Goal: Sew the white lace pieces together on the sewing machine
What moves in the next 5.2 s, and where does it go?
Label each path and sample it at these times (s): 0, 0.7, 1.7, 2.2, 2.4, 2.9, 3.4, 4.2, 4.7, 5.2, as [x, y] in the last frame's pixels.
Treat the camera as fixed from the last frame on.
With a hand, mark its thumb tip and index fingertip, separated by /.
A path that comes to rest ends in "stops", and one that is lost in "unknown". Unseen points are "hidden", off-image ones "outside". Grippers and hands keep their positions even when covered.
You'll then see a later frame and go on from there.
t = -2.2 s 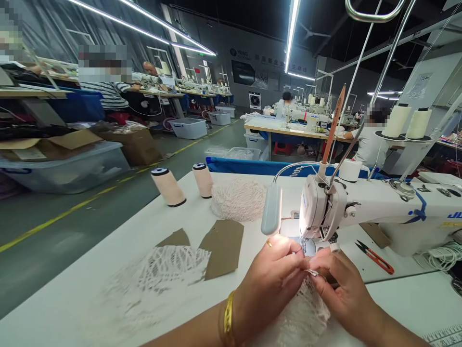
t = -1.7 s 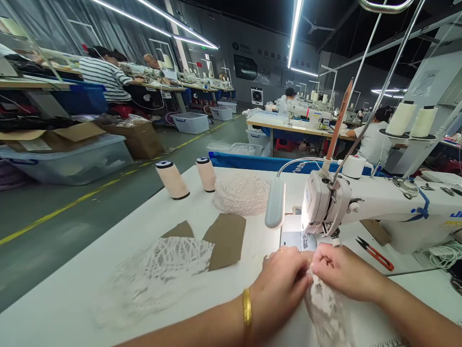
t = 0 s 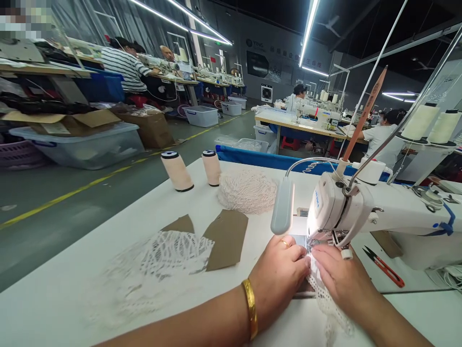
white lace piece: [320, 287] [320, 275] [313, 262] [312, 259] [310, 254] [301, 247] [299, 241] [302, 248] stops
left hand: [309, 262]/[309, 268] [304, 267]/[312, 268] [303, 272]/[309, 279] [302, 255]/[307, 265] [299, 249]/[305, 253] [291, 263]/[286, 268] [301, 273]/[295, 282] [303, 278]/[302, 288] [301, 277]/[302, 285] [297, 280]/[303, 286]
right hand: [324, 262]/[310, 258] [320, 268]/[318, 277] [323, 274]/[311, 276] [322, 266]/[310, 256] [323, 264]/[310, 252] [323, 270]/[308, 264] [323, 273]/[308, 270] [328, 273]/[311, 272] [328, 269]/[313, 269] [326, 273]/[310, 272]

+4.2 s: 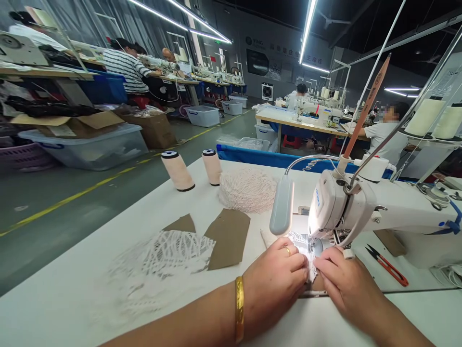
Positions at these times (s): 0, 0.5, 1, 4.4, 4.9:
white lace piece: [302, 248] [302, 248] [301, 248] [247, 191] [247, 191]
white lace piece: [167, 262] [167, 262] [167, 262] [181, 264] [296, 328]
left hand: [305, 277]/[303, 287] [303, 276]/[303, 284] [299, 278]/[304, 285] [179, 298]/[172, 302] [272, 322]/[271, 306]

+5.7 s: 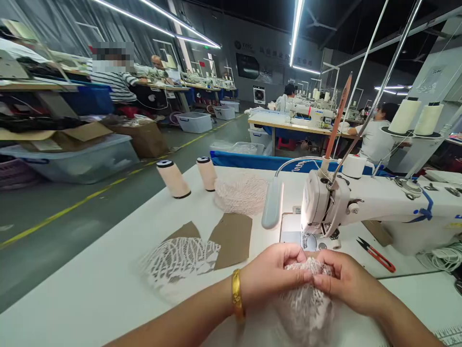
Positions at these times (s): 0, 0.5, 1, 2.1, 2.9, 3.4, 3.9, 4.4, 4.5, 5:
white lace piece: [307, 301] [305, 303] [307, 303] [306, 303] [306, 303] [306, 304] [305, 299] [306, 290] [306, 288] [308, 283]
left hand: [318, 282]/[299, 274] [308, 270]/[299, 278] [312, 270]/[314, 270] [312, 273]/[306, 268] [313, 272]/[309, 273] [302, 265]/[295, 273] [301, 264]/[300, 277] [300, 263]/[301, 271] [301, 262]/[302, 269] [301, 266]/[305, 269]
right hand: [311, 283]/[309, 282] [307, 278]/[309, 273] [312, 269]/[312, 277] [312, 269]/[311, 276] [315, 269]/[315, 276] [313, 263]/[315, 273] [313, 260]/[310, 258] [318, 258]/[307, 263] [320, 256]/[307, 259] [323, 255]/[308, 252]

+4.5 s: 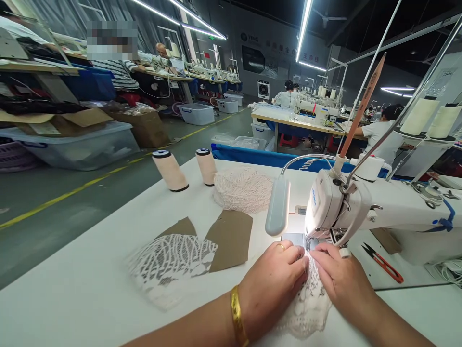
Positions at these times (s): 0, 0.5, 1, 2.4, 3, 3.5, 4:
white lace piece: [308, 296] [310, 290] [310, 266] [309, 261] [311, 254] [307, 249] [306, 249]
left hand: [303, 267]/[304, 274] [303, 271]/[307, 274] [294, 275]/[297, 290] [308, 285]/[306, 299] [304, 263]/[306, 273] [312, 277]/[303, 287] [302, 274]/[299, 289]
right hand: [324, 261]/[310, 263] [326, 260]/[311, 256] [317, 288]/[316, 295] [316, 282]/[324, 297] [309, 277]/[309, 263] [326, 272]/[313, 281] [326, 274]/[313, 284]

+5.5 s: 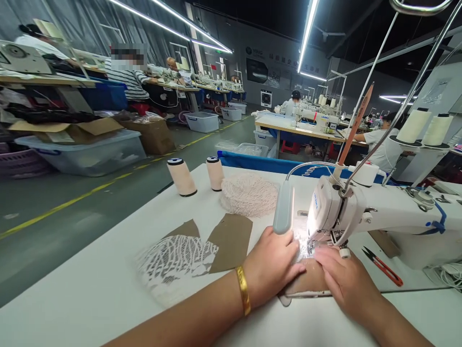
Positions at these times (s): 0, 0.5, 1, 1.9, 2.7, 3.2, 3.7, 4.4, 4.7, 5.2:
white lace piece: [302, 243] [313, 291] [314, 283] [310, 259] [305, 239] [301, 234] [286, 302] [298, 305] [299, 304] [302, 305]
left hand: [305, 268]/[295, 261] [301, 272]/[297, 284] [305, 274]/[301, 284] [303, 280]/[303, 297] [304, 254]/[306, 260] [300, 254]/[296, 258] [284, 278]/[280, 277] [304, 274]/[300, 277] [311, 269]/[301, 281] [314, 273]/[313, 278]
right hand: [330, 268]/[310, 259] [330, 278]/[320, 289] [336, 276]/[319, 276] [330, 280]/[315, 287] [333, 265]/[313, 249] [328, 269]/[309, 265] [310, 289]/[300, 298] [314, 278]/[315, 286] [317, 272]/[313, 270] [317, 272]/[317, 282]

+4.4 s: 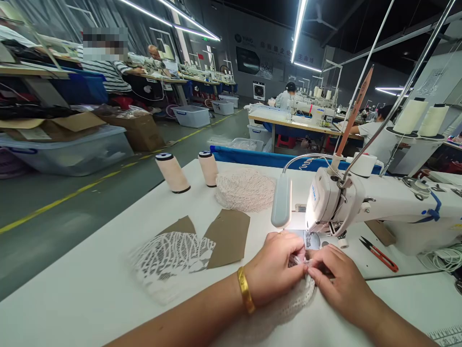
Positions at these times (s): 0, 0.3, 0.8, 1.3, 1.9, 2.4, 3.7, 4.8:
white lace piece: [297, 294] [299, 293] [302, 293] [301, 294] [305, 284] [302, 273] [306, 252] [304, 247]
left hand: [303, 264]/[299, 268] [310, 260]/[300, 271] [312, 263]/[312, 268] [308, 261]/[303, 269] [305, 261]/[303, 275] unknown
right hand: [313, 268]/[314, 276] [315, 262]/[312, 261] [315, 263]/[316, 272] [316, 258]/[317, 268] [317, 256]/[312, 264] [321, 256]/[309, 256] [315, 262]/[308, 259] [317, 255]/[313, 265]

